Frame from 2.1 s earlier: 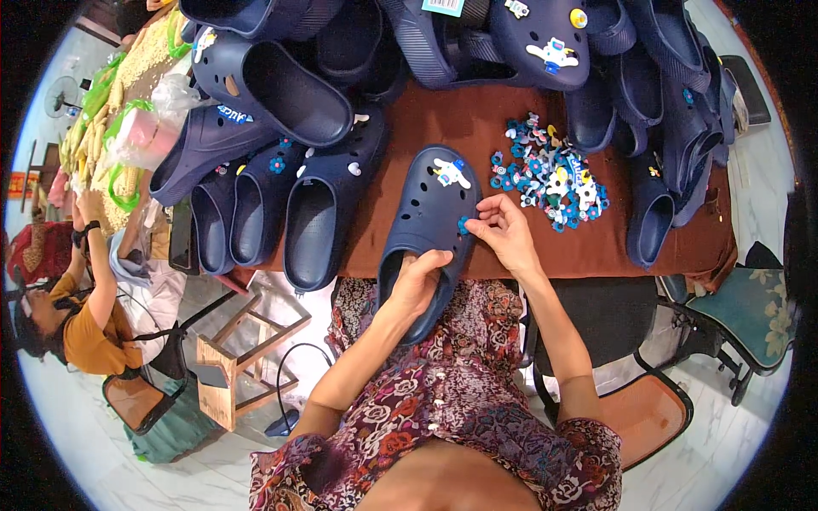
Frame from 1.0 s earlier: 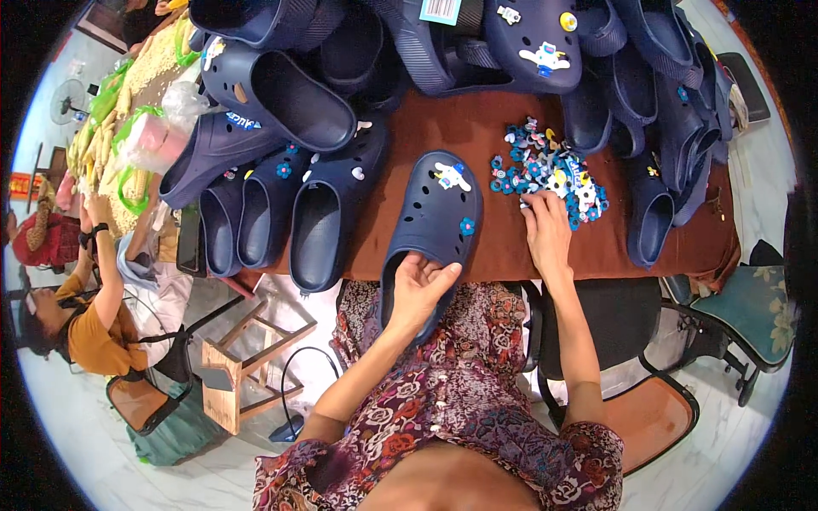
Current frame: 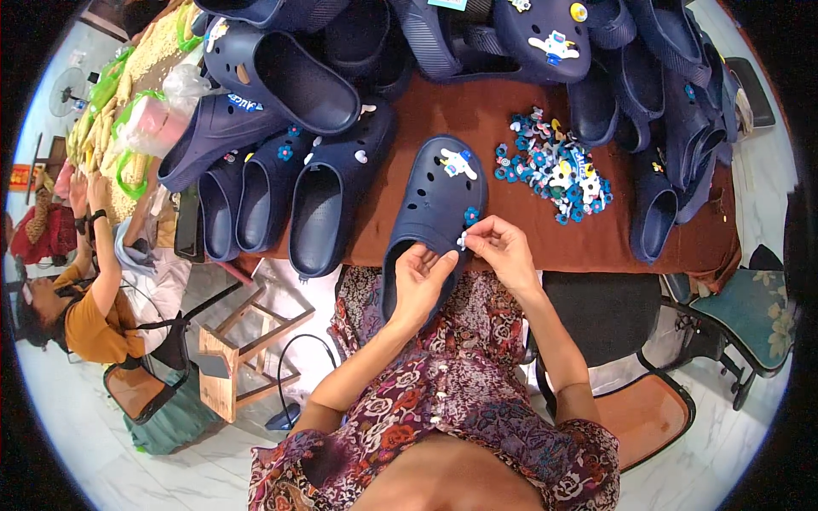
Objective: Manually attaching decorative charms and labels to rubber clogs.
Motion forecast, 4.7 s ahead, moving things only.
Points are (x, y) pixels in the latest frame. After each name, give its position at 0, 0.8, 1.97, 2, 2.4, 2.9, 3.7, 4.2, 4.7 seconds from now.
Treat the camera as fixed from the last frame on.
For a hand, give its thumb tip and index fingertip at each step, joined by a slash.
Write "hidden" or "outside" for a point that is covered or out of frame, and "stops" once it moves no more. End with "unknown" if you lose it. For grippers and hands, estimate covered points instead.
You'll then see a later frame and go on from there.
navy rubber clog: (433, 226) (432, 223) (436, 220) (436, 220) (431, 223) (432, 230) (436, 236) (434, 239) (432, 243)
blue flower charm: (472, 216) (467, 213) (470, 214) (470, 214) (474, 230) (479, 238) hidden hidden hidden
small white figure charm: (463, 239) (454, 236) (460, 237) (460, 237) (465, 253) (469, 260) hidden hidden hidden
green charm: hidden hidden (556, 197) (556, 198) (558, 199) (491, 222) (475, 239) (483, 247) (480, 251)
left hand: (453, 255)/(451, 235) (452, 255)/(454, 241) (399, 217)/(418, 204) (401, 218)/(419, 204) (418, 234)/(434, 217) (441, 241)/(440, 219) (468, 256)/(456, 238) (470, 259)/(462, 246) (473, 262)/(464, 248)
right hand: (467, 239)/(467, 234) (458, 236)/(461, 233) (551, 202)/(562, 192) (551, 201)/(562, 191) (557, 203)/(561, 197) (503, 222)/(496, 216) (485, 238)/(487, 228) (490, 247)/(492, 237) (489, 249)/(490, 238)

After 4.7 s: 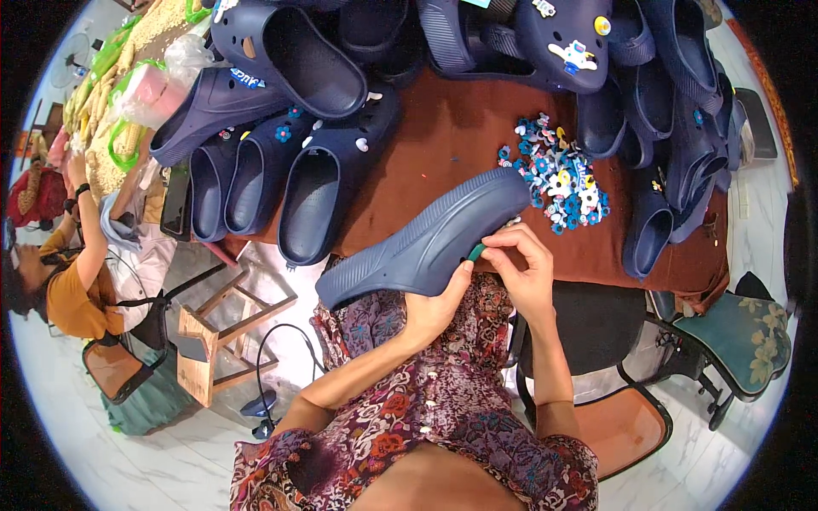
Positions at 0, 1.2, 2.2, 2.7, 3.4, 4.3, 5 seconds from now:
navy rubber clog: (427, 240) (434, 227) (436, 221) (436, 221) (427, 218) (440, 182) (599, 210)
blue flower charm: hidden (476, 237) (474, 230) (475, 228) hidden (475, 178) (634, 213)
small white figure charm: hidden (458, 256) (456, 248) (458, 248) (451, 246) (460, 212) (614, 234)
green charm: (476, 253) (439, 199) (435, 191) (435, 190) (424, 191) (407, 160) (596, 166)
left hand: (467, 263)/(459, 248) (422, 216)/(436, 205) (415, 205)/(429, 198) (417, 206)/(431, 196) (409, 205)/(429, 198) (418, 212)/(433, 181) (511, 286)/(525, 269)
right hand: (485, 251)/(487, 240) (477, 255)/(485, 233) (499, 194)/(504, 170) (487, 190)/(494, 161) (449, 217)/(442, 190) (426, 289)/(454, 255) (548, 284)/(558, 271)

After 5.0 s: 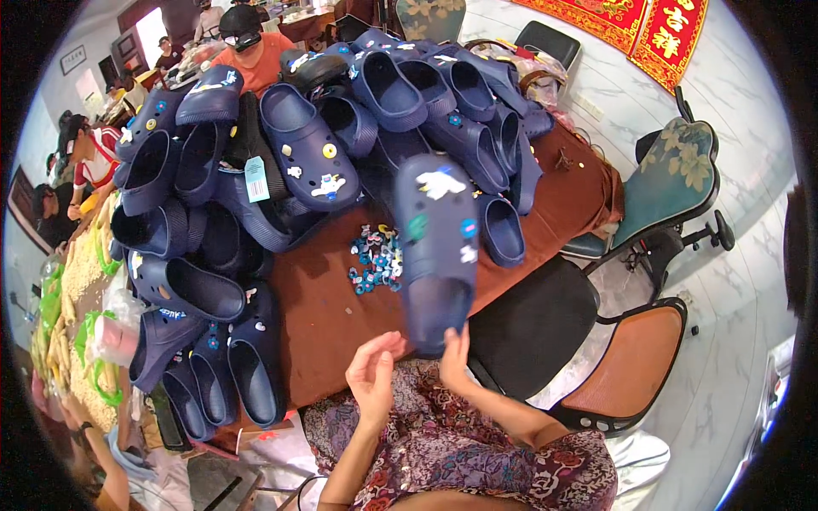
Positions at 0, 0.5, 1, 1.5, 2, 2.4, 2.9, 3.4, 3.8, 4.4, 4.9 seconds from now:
navy rubber clog: (437, 253) (562, 222) (548, 217) stops
navy rubber clog: hidden hidden hidden hidden (531, 118) (534, 116) (545, 126) (558, 137) (390, 299) (316, 335) (328, 342)
left hand: (388, 351)/(389, 335) (366, 341)/(368, 330) (373, 337)/(377, 324) (418, 320)/(425, 306) (437, 328)/(440, 316) (442, 330)/(446, 316) (442, 334)/(445, 320) (444, 320)/(443, 307) (374, 335)/(371, 319) (331, 368)/(310, 354) (328, 364)/(307, 346)
right hand: (450, 329)/(456, 315) (559, 255)/(559, 257) (555, 241)/(546, 246) (561, 200)/(568, 193) (530, 144)/(550, 139) (529, 134)/(554, 127) (534, 130)/(546, 136) (564, 160)/(565, 164) (434, 293)/(433, 284) (328, 336)/(325, 339) (377, 354)/(378, 332)

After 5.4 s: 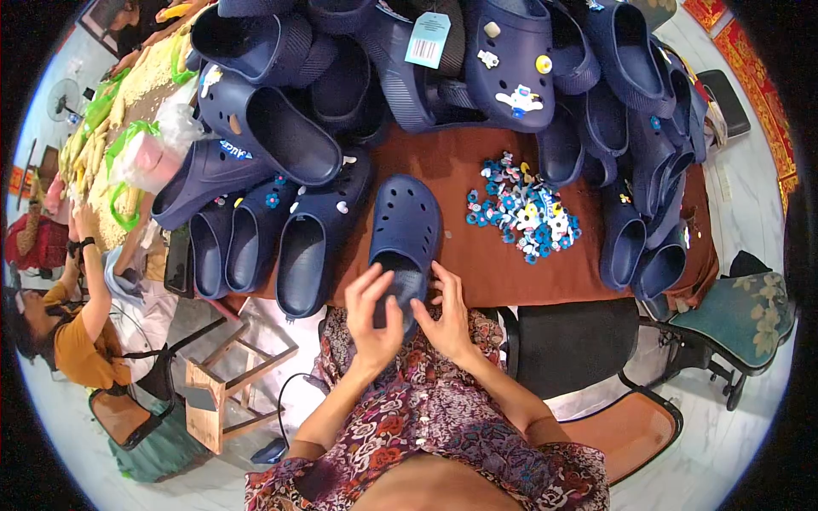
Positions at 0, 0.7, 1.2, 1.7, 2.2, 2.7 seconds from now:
navy rubber clog: (403, 249) (400, 252) (400, 254) (402, 260) (404, 266) (407, 272)
white and blue cartoon dog charm: hidden hidden hidden (546, 223) (476, 230) (446, 233)
left hand: (389, 298)/(388, 274) (391, 231)/(402, 220) (391, 217)/(405, 202) unknown
right hand: (416, 303)/(438, 263) (524, 237)/(534, 223) (524, 218)/(535, 203) (531, 222)/(547, 208) (473, 237)/(473, 222) (452, 238)/(452, 219)

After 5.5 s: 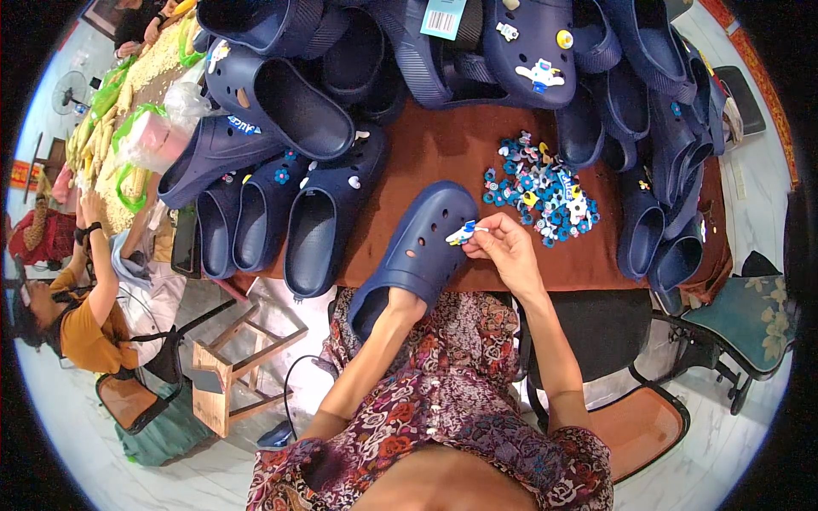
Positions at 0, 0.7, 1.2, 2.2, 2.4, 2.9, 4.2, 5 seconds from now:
white and blue cartoon dog charm: (464, 233) (463, 239) (475, 243) (491, 258) (495, 255) (473, 249) (449, 222) (446, 221)
right hand: (477, 231)/(475, 229) (475, 240)/(475, 225) (475, 247)/(484, 227) (491, 263)/(504, 241) (480, 261)/(490, 222) (469, 252)/(474, 213) (458, 226)/(459, 214) (448, 229)/(451, 215)

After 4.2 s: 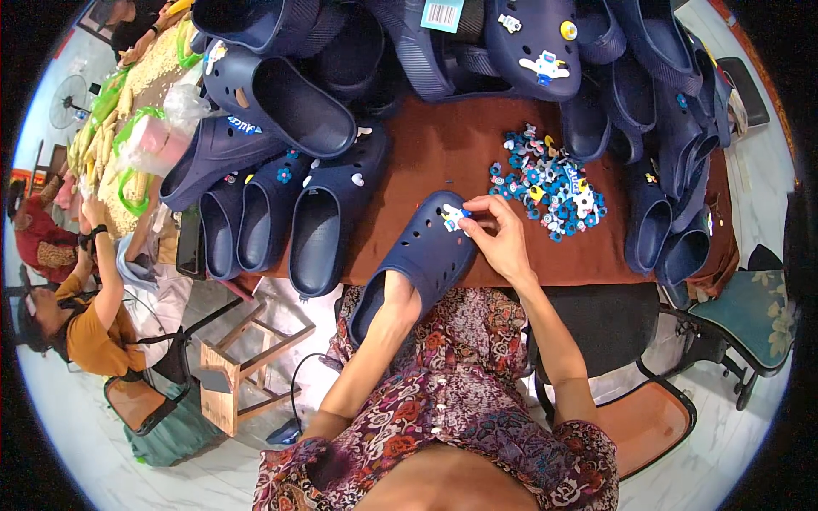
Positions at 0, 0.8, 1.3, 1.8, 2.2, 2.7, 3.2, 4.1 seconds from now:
small white charm: hidden hidden hidden hidden (553, 229) (527, 237) (458, 266) (454, 269)
left hand: (406, 239)/(428, 228) (410, 238)/(435, 225) (405, 264)/(420, 245) (405, 282)/(416, 259) (404, 283)/(421, 249) (424, 271)/(430, 242) (424, 261)/(435, 261) (423, 270)/(429, 262)
right hand: (464, 221)/(465, 209) (454, 224)/(457, 210) (459, 223)/(460, 208) (554, 221)/(556, 217) (546, 231)/(557, 224) (527, 239)/(532, 231) (462, 271)/(461, 259) (455, 272)/(481, 237)

